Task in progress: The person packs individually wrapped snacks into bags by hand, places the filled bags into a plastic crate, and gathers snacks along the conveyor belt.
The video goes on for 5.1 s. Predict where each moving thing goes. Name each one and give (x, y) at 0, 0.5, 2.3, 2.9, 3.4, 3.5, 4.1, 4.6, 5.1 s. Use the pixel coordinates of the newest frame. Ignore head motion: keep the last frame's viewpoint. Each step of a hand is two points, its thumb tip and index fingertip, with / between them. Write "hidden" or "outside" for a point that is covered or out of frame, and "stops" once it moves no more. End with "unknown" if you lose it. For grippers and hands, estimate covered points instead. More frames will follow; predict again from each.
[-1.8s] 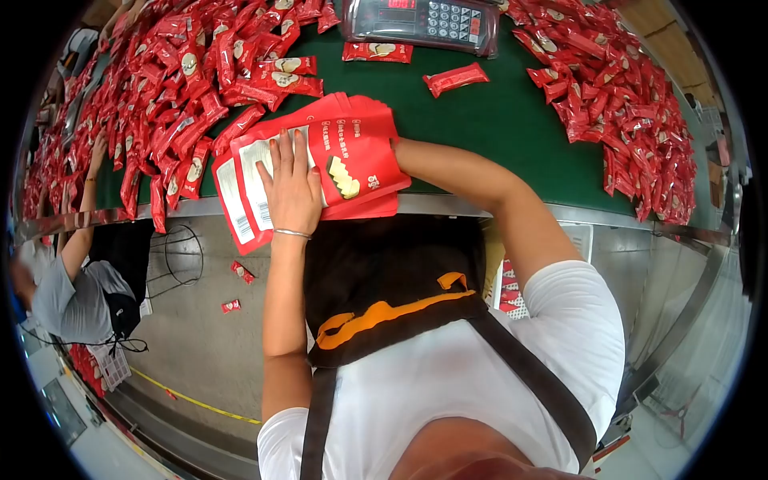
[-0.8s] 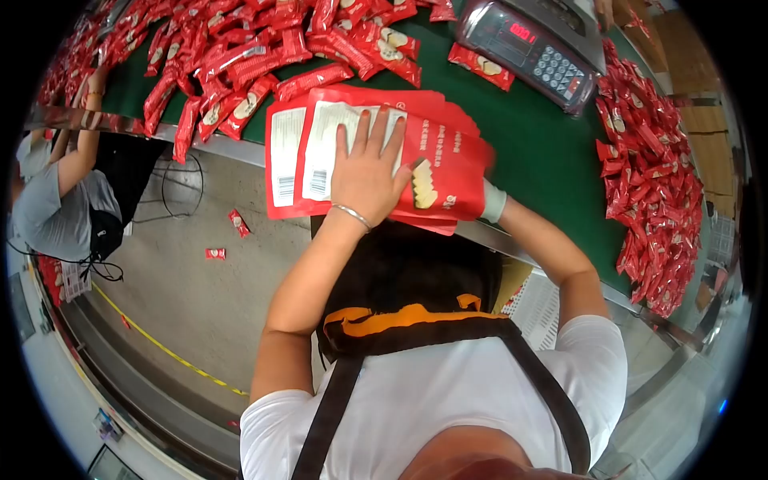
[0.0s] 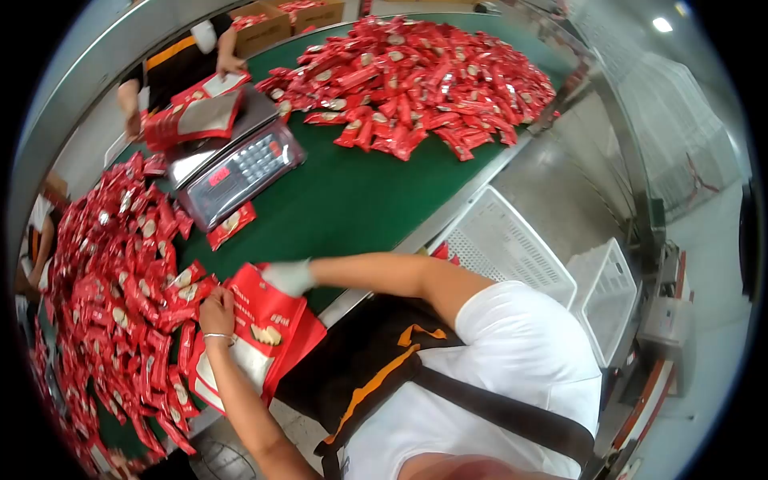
red snack bag with white label: (250, 330) (188, 182) hidden (510, 304) (478, 314) (481, 311) hidden hidden hidden
left hand: (228, 288)/(228, 294) (242, 326)/(226, 313) outside/(513, 434) (548, 286)/(554, 316) (330, 290)/(316, 275) (294, 318)/(277, 301) (227, 391)/(217, 407) (256, 400)/(244, 402) (166, 378)/(145, 378)
right hand: (279, 290)/(272, 285) (228, 162)/(225, 150) (387, 137)/(380, 124) (508, 304)/(510, 308) (481, 303)/(484, 304) (491, 286)/(491, 283) (250, 294)/(245, 260) (200, 408)/(171, 413) (179, 378)/(161, 370)

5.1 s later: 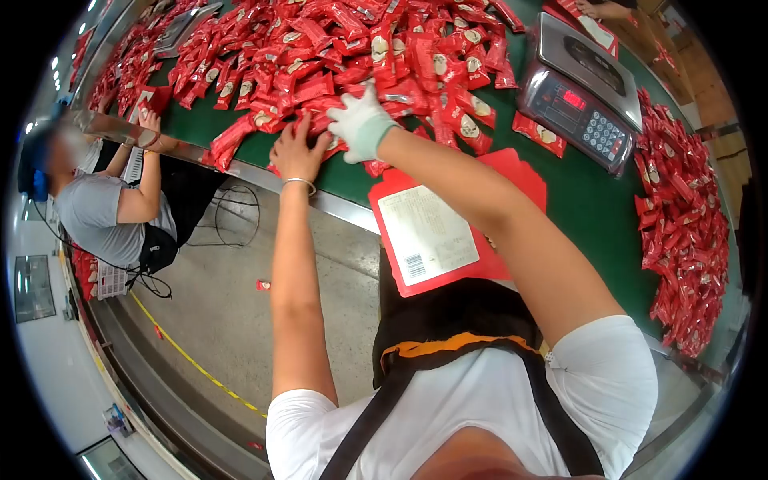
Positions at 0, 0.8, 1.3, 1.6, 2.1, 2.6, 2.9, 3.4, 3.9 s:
stack of flat red bags: (456, 222) (456, 222) (459, 224) (460, 222) (455, 221) (460, 217) (458, 212) (417, 212) (400, 214)
left hand: (328, 134)/(307, 110) (423, 136)/(425, 116) (352, 288)/(355, 284) (400, 276)/(396, 266) (440, 304)/(440, 295) (420, 265)/(424, 253) (385, 243)/(410, 233) (349, 211)/(344, 181) (336, 196)/(325, 166)
right hand: (352, 153)/(341, 125) (512, 141)/(513, 119) (520, 214)/(542, 187) (535, 209)/(548, 192) (542, 214)/(543, 199) (543, 213)/(553, 201) (540, 212)/(551, 199) (490, 221)/(529, 196) (466, 228)/(481, 188)

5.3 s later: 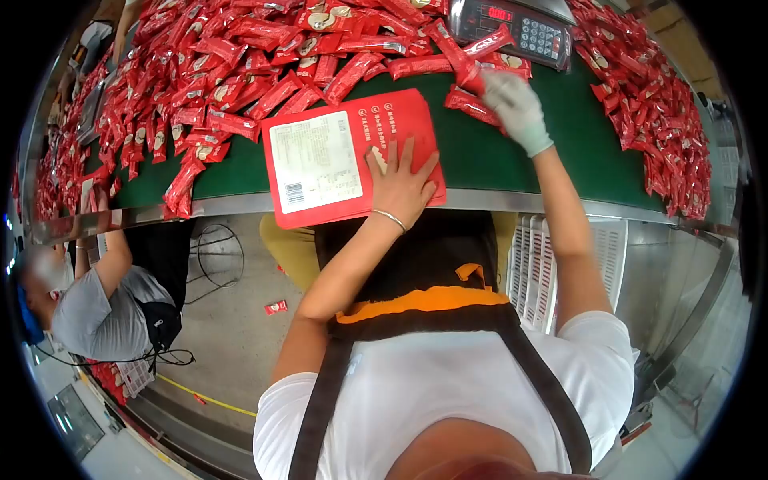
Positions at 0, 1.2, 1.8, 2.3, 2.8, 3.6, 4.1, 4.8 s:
red wrapped snack: (473, 106) (512, 106) (512, 106) (512, 106) (512, 106) (491, 68) (441, 134) hidden
red wrapped snack: (456, 58) (442, 143) hidden hidden hidden hidden hidden hidden
left hand: (427, 178)/(433, 149) (402, 141)/(398, 138) (391, 105)/(388, 94) (362, 102)/(353, 106) (342, 138)/(330, 104) (342, 134)/(327, 101) (342, 131)/(322, 102) (344, 131)/(321, 95)
right hand: (485, 95)/(482, 69) (461, 157)/(437, 129) (378, 160)/(365, 147) (376, 178)/(363, 169) (369, 185)/(358, 178) (509, 82)/(500, 57) (459, 150)/(441, 116) (376, 174)/(360, 163)

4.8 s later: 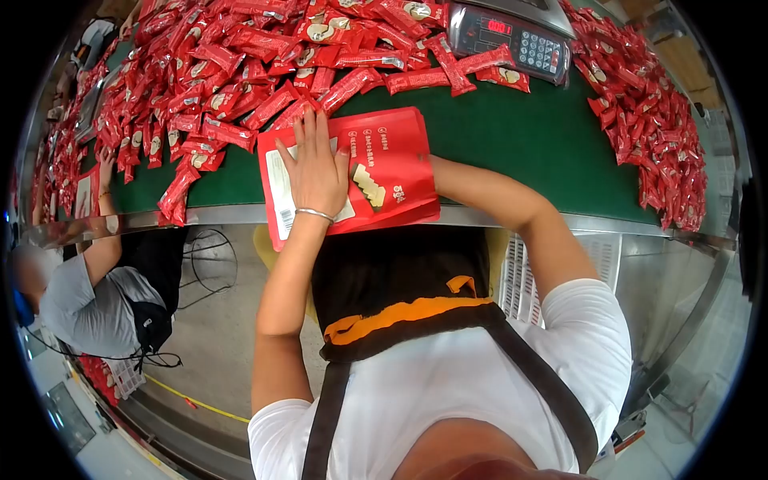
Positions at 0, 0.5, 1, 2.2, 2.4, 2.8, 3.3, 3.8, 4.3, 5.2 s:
red snack bag with white label: (350, 172) (350, 171) (348, 172) (348, 172) (348, 172) (347, 173) (344, 171) (344, 172) (368, 159) (526, 1)
red wrapped snack: (450, 64) (443, 59) (413, 79) hidden hidden hidden hidden hidden hidden hidden
red wrapped snack: (485, 60) (485, 60) (485, 60) (485, 60) (485, 60) (456, 130) hidden hidden hidden hidden
left hand: (339, 146)/(317, 109) (349, 146)/(328, 113) (338, 145)/(319, 113) (354, 147)/(341, 110) (353, 148)/(338, 114) (351, 149)/(337, 116) (357, 153)/(342, 118) (383, 131)/(373, 115) (398, 99)/(394, 94) (435, 212)/(427, 167)
right hand: (370, 188)/(355, 177) (453, 73)/(455, 49) (431, 89)/(406, 70) (365, 181)/(352, 178) (432, 116)/(422, 110) (467, 144)/(466, 121) (388, 192)/(375, 176) (356, 183)/(344, 163) (406, 151)/(397, 129) (517, 87)/(510, 93)

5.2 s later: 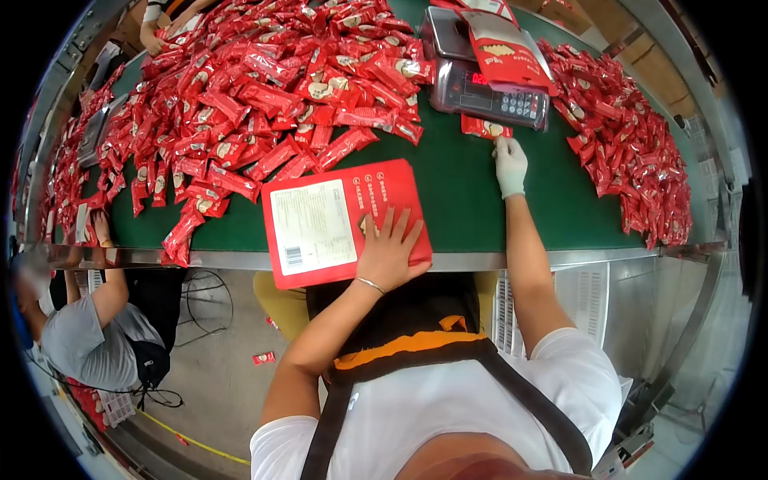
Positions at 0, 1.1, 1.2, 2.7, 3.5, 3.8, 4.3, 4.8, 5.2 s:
red snack bag with white label: (506, 52) (611, 180) (631, 232) (527, 367) (534, 350) (534, 350) hidden hidden hidden
white plastic crate: (552, 310) (552, 310) (552, 310) (552, 310) (571, 313) (552, 312) (538, 318) (531, 324) (524, 325)
left hand: (427, 260)/(418, 219) (424, 255)/(417, 216) (424, 254)/(418, 215) (413, 245)/(408, 209) (412, 249)/(414, 212) (419, 252)/(417, 215) unknown
right hand: (499, 137)/(494, 143) (637, 160)/(635, 146) (658, 251)/(663, 238) (523, 370)/(520, 373) (507, 289)/(506, 288) (482, 270)/(482, 272) (481, 291)/(479, 294) (480, 299)/(478, 300) (473, 300)/(475, 293)

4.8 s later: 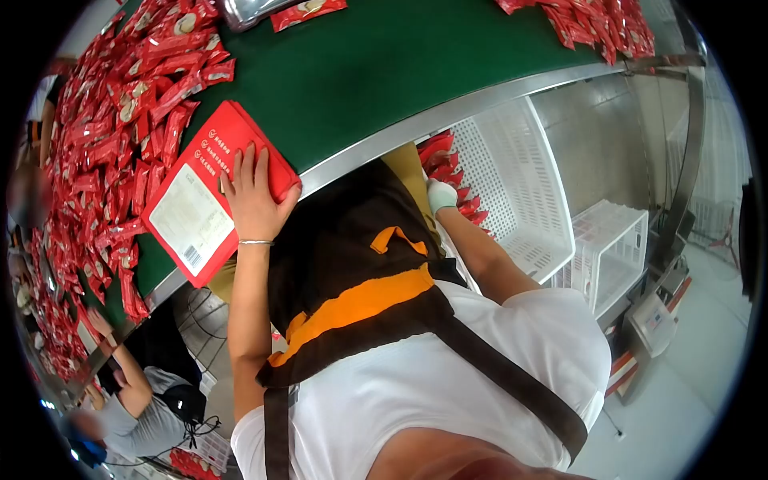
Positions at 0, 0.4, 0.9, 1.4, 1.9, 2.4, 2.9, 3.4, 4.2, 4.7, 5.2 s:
red snack bag with white label: (218, 192) (218, 192) (207, 202) (205, 196) (200, 203) (185, 201) (212, 182) (225, 185) (213, 180) (214, 183) (212, 189)
white plastic crate: (494, 192) (495, 192) (432, 207) stops
red wrapped snack with cream picture: (308, 12) (308, 12) (308, 12) (308, 12) (308, 12) (308, 12) (308, 12) (308, 12) (283, 4) (261, 59) hidden
red wrapped snack: hidden (181, 129) (181, 129) (229, 101) (266, 63) (271, 157) hidden hidden hidden hidden hidden
red wrapped snack: hidden hidden hidden (213, 67) (213, 67) (213, 67) (213, 67) (213, 67) (213, 67) (221, 87) hidden
left hand: (294, 181)/(263, 146) (289, 183)/(261, 150) (259, 174)/(250, 167) (256, 159)/(244, 161) (245, 175)/(230, 159) (239, 177)/(237, 173) (221, 142)/(220, 131) (185, 166)/(173, 145) (193, 175)/(169, 156) (191, 176)/(168, 161) (194, 174)/(160, 157)
right hand: (428, 182)/(429, 183) (428, 184)/(428, 176) (175, 123)/(152, 118) (239, 107)/(229, 88) (280, 78)/(255, 59) (284, 162)/(249, 151) (245, 165)/(224, 158) (249, 167)/(232, 158) (276, 12)/outside (292, 68)/(259, 48) (230, 180)/(212, 178)

